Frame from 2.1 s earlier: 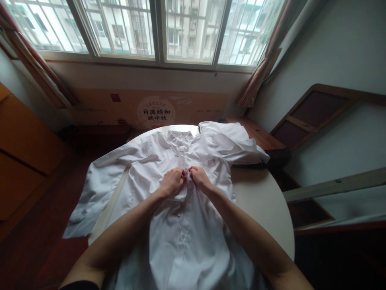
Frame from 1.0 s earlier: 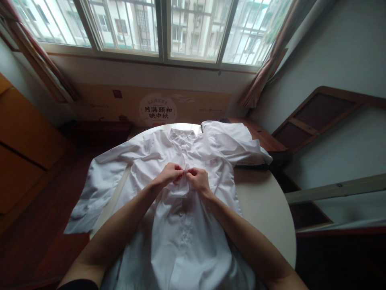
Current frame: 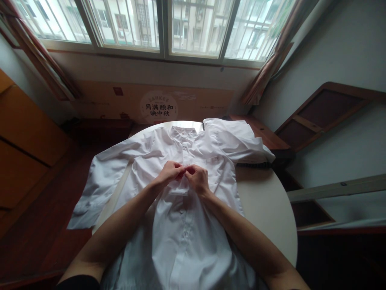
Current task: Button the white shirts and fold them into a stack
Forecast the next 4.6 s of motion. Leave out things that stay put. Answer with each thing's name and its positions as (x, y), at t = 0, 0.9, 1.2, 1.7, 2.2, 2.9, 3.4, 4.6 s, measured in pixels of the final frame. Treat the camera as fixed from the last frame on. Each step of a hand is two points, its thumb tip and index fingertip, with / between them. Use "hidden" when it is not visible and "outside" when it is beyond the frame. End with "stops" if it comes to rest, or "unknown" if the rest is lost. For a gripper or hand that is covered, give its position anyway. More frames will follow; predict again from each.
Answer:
white long-sleeved button shirt: (183, 196) (183, 196) (184, 196) (183, 196) (183, 196) (184, 196) (186, 194) (188, 176)
left hand: (189, 168)/(185, 174) (187, 169)/(184, 166) (187, 169)/(181, 166) (186, 166)/(180, 164) (184, 166)/(179, 164) (184, 166)/(182, 163) (170, 160)/(168, 159) (191, 192)/(185, 182)
right hand: (185, 171)/(184, 171) (189, 169)/(185, 168) (189, 171)/(185, 169) (186, 170)/(184, 170) (186, 171)/(185, 172) (186, 167)/(187, 170) (217, 152)/(218, 152) (195, 188)/(195, 182)

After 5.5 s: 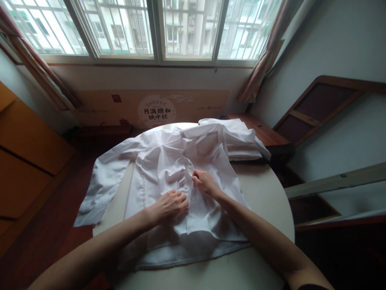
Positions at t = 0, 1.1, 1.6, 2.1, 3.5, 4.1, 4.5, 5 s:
left hand: (189, 211)/(184, 210) (185, 176)/(186, 177) (187, 175)/(185, 178) (186, 175)/(186, 178) (187, 173)/(187, 177) (184, 172)/(184, 173) (189, 255)/(185, 230) (179, 227)/(173, 235)
right hand: (195, 177)/(194, 181) (191, 178)/(190, 176) (191, 176)/(189, 177) (194, 173)/(190, 172) (188, 176)/(186, 177) (189, 172)/(190, 174) (201, 243)/(194, 207) (239, 205)/(231, 210)

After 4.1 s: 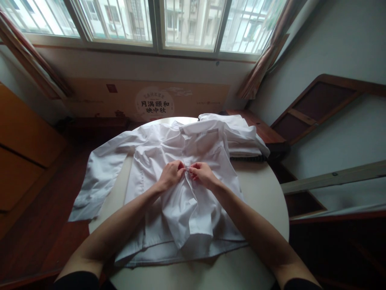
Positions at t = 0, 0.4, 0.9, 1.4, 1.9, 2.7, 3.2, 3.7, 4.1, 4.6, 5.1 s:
white long-sleeved button shirt: (182, 171) (185, 175) (185, 178) (186, 179) (184, 172) stops
left hand: (184, 168)/(184, 169) (188, 251)/(184, 226) (180, 225)/(173, 232) (183, 204)/(180, 190) (181, 186)/(176, 186) (190, 192)/(188, 194) (189, 188)/(188, 193) (188, 188)/(187, 193) (187, 187)/(188, 194) stops
right hand: (189, 168)/(189, 170) (201, 240)/(194, 203) (241, 203)/(232, 208) (197, 220)/(202, 213) (194, 198)/(194, 200) (196, 188)/(194, 190) (193, 189)/(189, 190) (192, 190)/(187, 190) (192, 189)/(187, 189) (191, 189)/(189, 192) (190, 189)/(190, 194)

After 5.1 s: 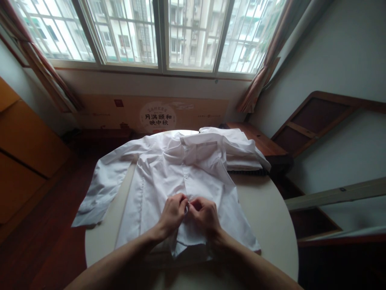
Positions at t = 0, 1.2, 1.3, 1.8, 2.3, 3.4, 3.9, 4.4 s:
white long-sleeved button shirt: (183, 184) (183, 195) (183, 195) (184, 187) (189, 180) (189, 188) (190, 190) (191, 187)
left hand: (186, 199)/(187, 208) outside/(170, 284) (169, 211)/(174, 203) (156, 148)/(151, 144) (152, 135)/(150, 136) (125, 151)/(122, 154) (166, 137)/(171, 135) (160, 151)/(169, 151)
right hand: (190, 204)/(190, 209) (219, 282)/(216, 281) (213, 197)/(209, 193) (209, 149)/(213, 142) (225, 118)/(225, 119) (194, 167)/(194, 158) (167, 165)/(161, 173) (158, 175)/(158, 166)

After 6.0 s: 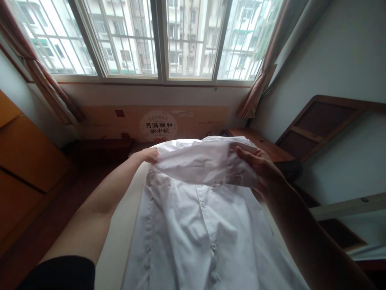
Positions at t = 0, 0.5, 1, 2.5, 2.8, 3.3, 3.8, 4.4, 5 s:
left hand: (154, 162)/(156, 161) (129, 137)/(128, 139) unknown
right hand: (233, 149)/(229, 147) (179, 146)/(178, 137) (176, 139)/(180, 132) (191, 222)/(193, 208) (193, 221)/(196, 207) (192, 235)/(190, 220) (192, 241)/(191, 213) (159, 244)/(156, 214) (270, 162)/(260, 162)

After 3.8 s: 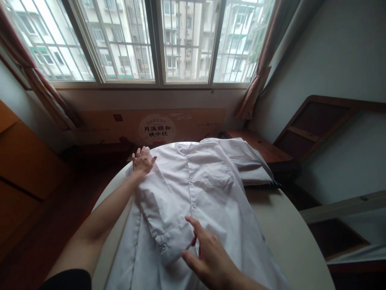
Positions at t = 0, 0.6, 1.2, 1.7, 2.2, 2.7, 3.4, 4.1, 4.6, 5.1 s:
left hand: (156, 157)/(150, 151) (158, 165)/(151, 158) (170, 171)/(166, 163) (173, 176)/(169, 168) (172, 176)/(169, 168) (173, 169)/(177, 168) unknown
right hand: (188, 246)/(187, 217) (155, 251)/(152, 219) (266, 163)/(257, 163) (260, 149)/(267, 151) (250, 146)/(250, 141) (241, 173)/(232, 169) (251, 155)/(248, 149) (241, 160)/(238, 151) (223, 161)/(225, 154) (235, 150)/(235, 152)

